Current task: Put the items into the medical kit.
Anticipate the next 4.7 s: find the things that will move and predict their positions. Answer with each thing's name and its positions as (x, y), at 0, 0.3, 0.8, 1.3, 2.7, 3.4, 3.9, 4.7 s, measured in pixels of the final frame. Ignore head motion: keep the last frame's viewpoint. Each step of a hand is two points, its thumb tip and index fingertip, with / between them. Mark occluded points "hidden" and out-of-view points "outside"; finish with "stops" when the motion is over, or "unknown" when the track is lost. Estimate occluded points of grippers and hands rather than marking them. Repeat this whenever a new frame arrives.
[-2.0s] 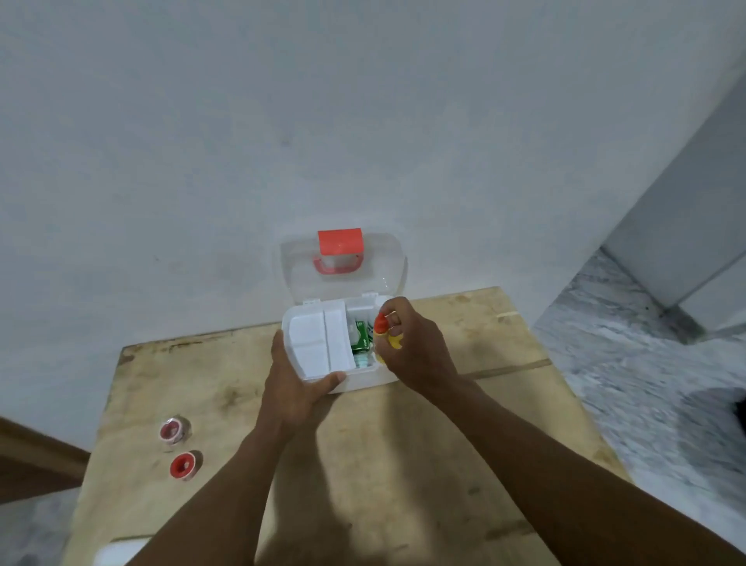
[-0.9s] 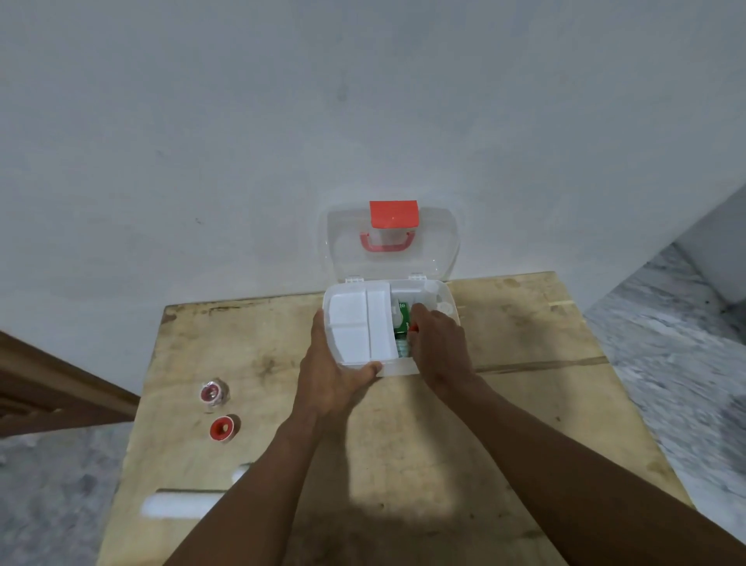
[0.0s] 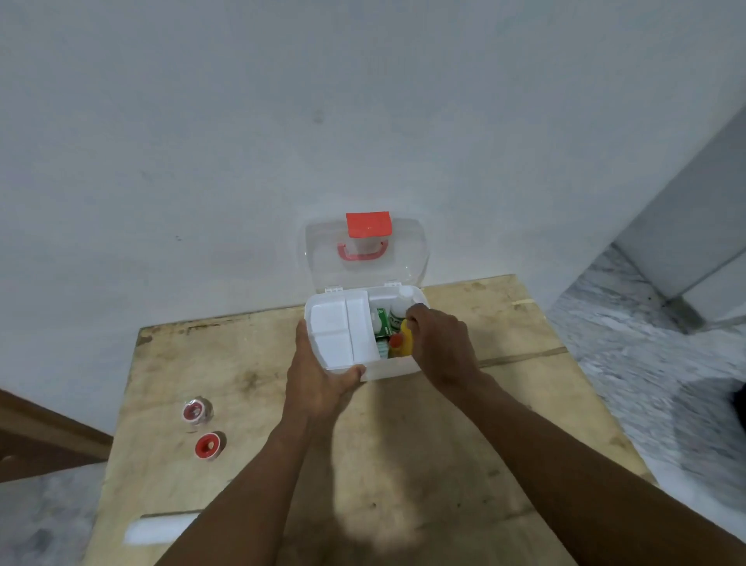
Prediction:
clear plastic medical kit with red handle: (365, 331) (372, 335) (376, 323) (369, 341) (339, 352) stops
small bottle with red cap: (395, 342) (389, 356) stops
white gauze roll: hidden hidden outside outside outside outside (243, 535) (281, 355)
white gauze roll: (226, 496) (226, 496) (226, 496) (226, 496) (226, 496) (226, 496) (250, 462) (294, 401)
left hand: (367, 371)/(327, 319) (364, 375)/(328, 323) (373, 360)/(330, 310) (365, 382)/(326, 330) (279, 487)/(185, 507) (258, 562)/outside outside (287, 371)/(274, 358)
right hand: (412, 325)/(410, 321) (414, 369)/(441, 314) (392, 368)/(416, 291) (387, 377)/(420, 300) (348, 387)/(383, 306) (350, 391)/(384, 307) (350, 388)/(387, 307) (347, 394)/(379, 307)

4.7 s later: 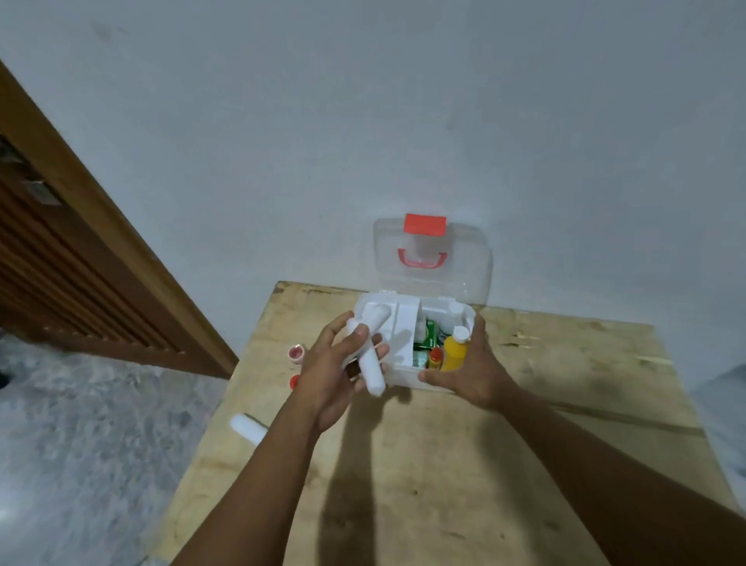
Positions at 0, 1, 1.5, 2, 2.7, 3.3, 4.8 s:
white gauze roll: (251, 429) (251, 429) (251, 429) (251, 429) (251, 429) (251, 429) (372, 308)
white gauze roll: (369, 323) (398, 308) (405, 317) (421, 335) (444, 361) (422, 356) (422, 356)
white gauze roll: (368, 362) (401, 334) (431, 336) (447, 358) stops
left hand: (368, 330)/(362, 320) (394, 317)/(384, 299) (426, 339)/(421, 320) (445, 354)/(444, 324) (437, 350)/(441, 356) (370, 346)/(377, 336) (378, 326)/(364, 287)
right hand: (414, 374)/(470, 311) (415, 377)/(465, 314) (434, 380)/(465, 307) (432, 378)/(462, 310) (432, 375)/(470, 308) (431, 374)/(482, 306) (421, 383)/(468, 316)

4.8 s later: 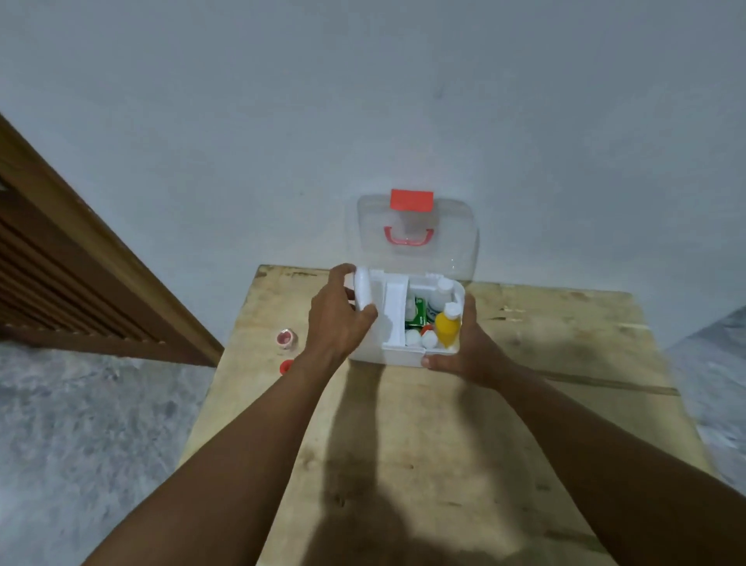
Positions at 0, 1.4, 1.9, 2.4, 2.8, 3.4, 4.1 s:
white gauze roll: (364, 289) (395, 307) stops
pale red and white tape roll: (284, 338) (284, 338) (290, 331) (312, 284) (371, 283) stops
left hand: (372, 307)/(355, 268) (308, 369)/(283, 353) (304, 337)/(278, 328) (323, 289)/(314, 273) (374, 289)/(370, 289) (390, 296)/(363, 260) (404, 340)/(344, 286)

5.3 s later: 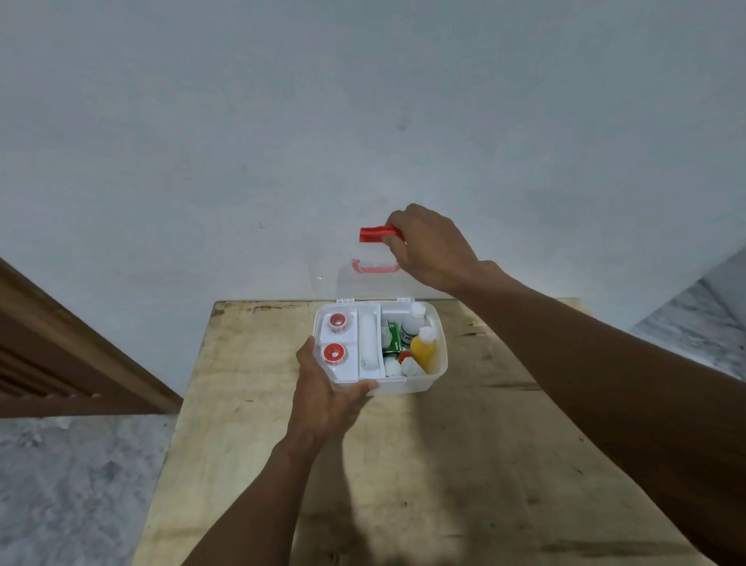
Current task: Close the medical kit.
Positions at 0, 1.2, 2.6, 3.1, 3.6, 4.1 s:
clear plastic medical kit with red handle: (380, 345) (373, 352) (378, 356) (379, 356) (378, 348) (371, 312)
left hand: (378, 381)/(329, 336) (369, 395)/(318, 343) (380, 389)/(319, 332) (378, 387)/(321, 336) (383, 381)/(328, 326) (373, 347)/(321, 299)
right hand: (389, 232)/(390, 232) (405, 402)/(401, 379) (387, 384)/(426, 342) (387, 383)/(426, 343) (382, 378)/(435, 321) (378, 340)/(429, 294)

